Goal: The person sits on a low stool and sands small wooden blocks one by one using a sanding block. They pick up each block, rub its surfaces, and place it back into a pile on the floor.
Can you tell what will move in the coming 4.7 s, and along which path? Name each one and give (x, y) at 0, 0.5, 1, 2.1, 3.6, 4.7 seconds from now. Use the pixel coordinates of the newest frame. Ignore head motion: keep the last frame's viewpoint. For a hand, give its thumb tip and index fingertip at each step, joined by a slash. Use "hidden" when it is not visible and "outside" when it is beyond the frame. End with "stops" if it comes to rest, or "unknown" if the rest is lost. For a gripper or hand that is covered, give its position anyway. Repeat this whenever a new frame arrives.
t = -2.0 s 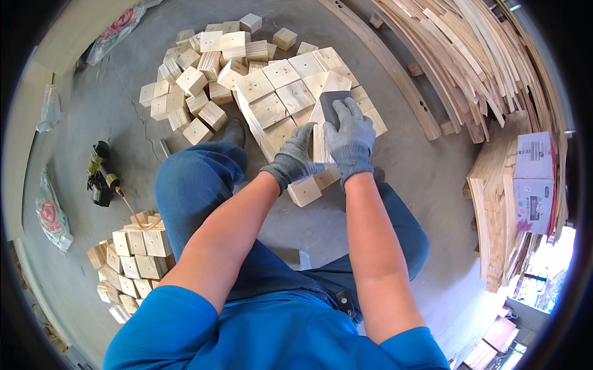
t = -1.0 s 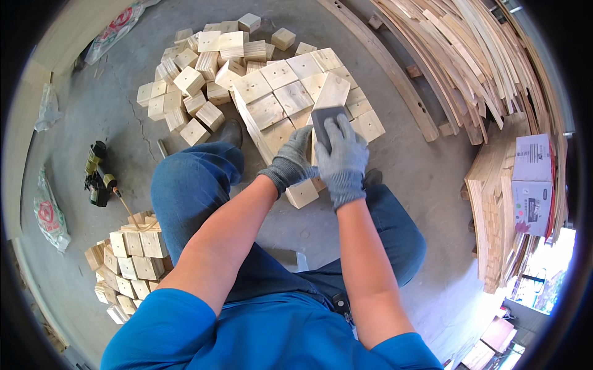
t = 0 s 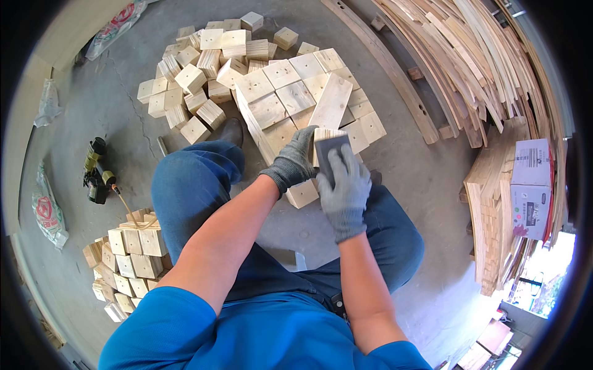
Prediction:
dark sandpaper-wrapped sanding block: (335, 158) (339, 121) (338, 177) (337, 169) (382, 162) (378, 165)
left hand: (325, 168)/(314, 129) (325, 170)/(315, 129) (328, 171)/(315, 128) (325, 170)/(316, 128) (323, 172)/(313, 127) (310, 171)/(317, 147)
right hand: (322, 178)/(334, 153) (331, 137)/(340, 116) (326, 198)/(337, 173) (326, 191)/(336, 166) (381, 167)/(387, 153) (375, 169)/(386, 154)

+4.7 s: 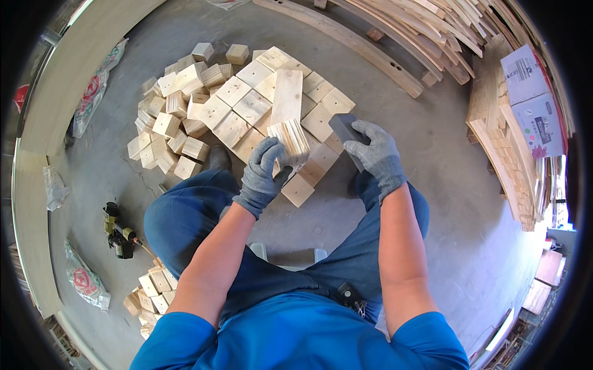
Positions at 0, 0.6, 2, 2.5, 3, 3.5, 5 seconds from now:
dark sandpaper-wrapped sanding block: (350, 139) (330, 152) (307, 145) (304, 148) (287, 120) (304, 172) (304, 124)
left hand: (288, 169)/(281, 145) (296, 173)/(267, 124) (297, 171)/(279, 129) stops
right hand: (348, 145)/(356, 124) (328, 176)/(335, 149) (306, 168)/(305, 143) (303, 172)/(302, 146) (289, 139)/(286, 117) (305, 198)/(301, 172) (302, 144)/(303, 119)

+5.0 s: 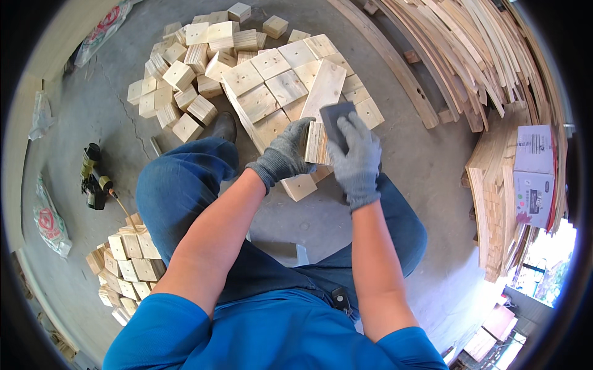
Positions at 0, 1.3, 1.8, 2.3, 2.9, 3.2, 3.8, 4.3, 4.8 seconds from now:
dark sandpaper-wrapped sanding block: (341, 126) (328, 154) (378, 134) (389, 153) (370, 151) (364, 163) (336, 179) (375, 146) (377, 152)
layered wooden cube block: (319, 143) (319, 139) (323, 144) (324, 126) (319, 130) (318, 136) stops
left hand: (318, 167)/(312, 121) (319, 166)/(312, 122) (317, 169)/(311, 122) (314, 149)/(309, 98) (306, 152)/(302, 117) (307, 157)/(299, 110) (308, 162)/(305, 114) stops
right hand: (331, 145)/(341, 120) (323, 178)/(328, 151) (373, 143)/(385, 123) (382, 159)/(398, 144) (364, 161)/(380, 143) (356, 173)/(371, 153) (340, 206)/(338, 184) (362, 169)/(372, 147) (360, 174)/(371, 152)

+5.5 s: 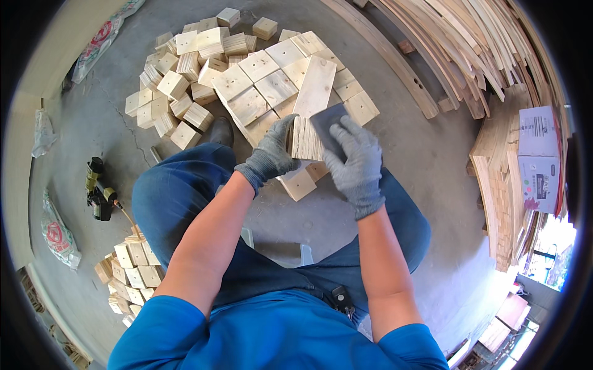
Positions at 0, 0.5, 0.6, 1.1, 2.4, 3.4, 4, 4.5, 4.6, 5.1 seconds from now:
dark sandpaper-wrapped sanding block: (334, 129) (334, 103) (347, 99) (417, 161) (432, 186) (430, 189) (430, 190) (427, 193) stops
left hand: (301, 163)/(295, 117) (301, 162)/(295, 117) (301, 163)/(294, 117) (292, 163)/(284, 111) (318, 185)/(310, 167) (320, 186)/(315, 174) (330, 180)/(316, 160) (330, 177)/(313, 167) (337, 186)/(320, 180) (338, 205)/(328, 204)
right hand: (328, 156)/(333, 130) (327, 126)/(332, 102) (336, 119)/(345, 96) (407, 166)/(423, 152) (430, 203)/(444, 182) (424, 209)/(440, 186) (421, 212)/(441, 186) (420, 217)/(439, 188) (421, 217)/(439, 189) (423, 207)/(440, 184)

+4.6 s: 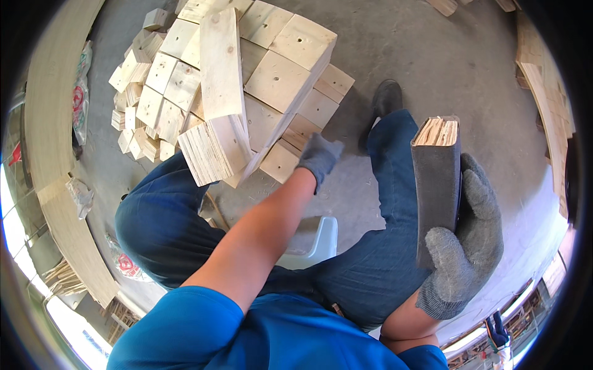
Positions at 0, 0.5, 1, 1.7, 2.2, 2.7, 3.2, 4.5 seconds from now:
dark sandpaper-wrapped sanding block: (436, 188) (430, 188) (411, 172) (98, 181) (93, 134) (98, 128) (113, 127) (126, 124)
layered wooden cube block: (213, 151) (213, 151) (213, 151) (213, 151) (206, 150) (295, 123) (316, 139) (296, 140)
left hand: (340, 144)/(321, 140) (344, 171)/(336, 170) (335, 227)/(334, 176) (73, 188)/(87, 146) (94, 138)/(77, 119) (92, 133)/(78, 114) (88, 132)/(98, 112) (106, 132)/(113, 111)
right hand: (420, 241)/(468, 175) (419, 233)/(468, 168) (397, 192)/(440, 143) (167, 211)/(188, 113) (211, 152)/(224, 86) (322, 120)/(351, 81) (335, 134)/(344, 128) (317, 148)/(317, 147)

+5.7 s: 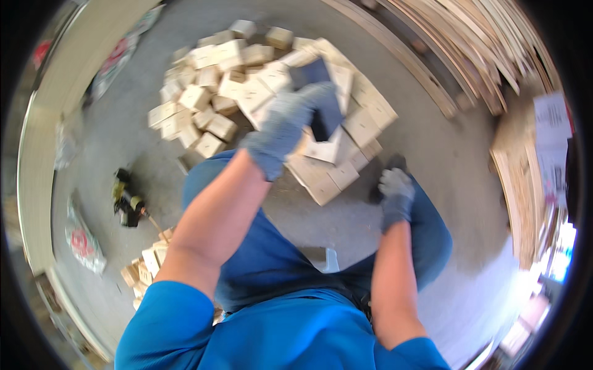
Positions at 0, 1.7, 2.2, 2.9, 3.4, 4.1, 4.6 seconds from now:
dark sandpaper-wrapped sanding block: (315, 97) (421, 119) (415, 124) (408, 122) (410, 124) (404, 121) (411, 124)
left hand: (330, 90)/(333, 87) (418, 168)/(404, 170) (381, 141)/(378, 144) (367, 128)/(370, 130) (365, 127)/(369, 126) (346, 124)/(355, 121) (274, 85)/(298, 72)
right hand: (390, 171)/(391, 168) (408, 129)/(434, 112) (400, 138)/(432, 115) (394, 141)/(427, 115) (396, 144)/(429, 115) (390, 142)/(423, 113) (398, 145)/(423, 111)

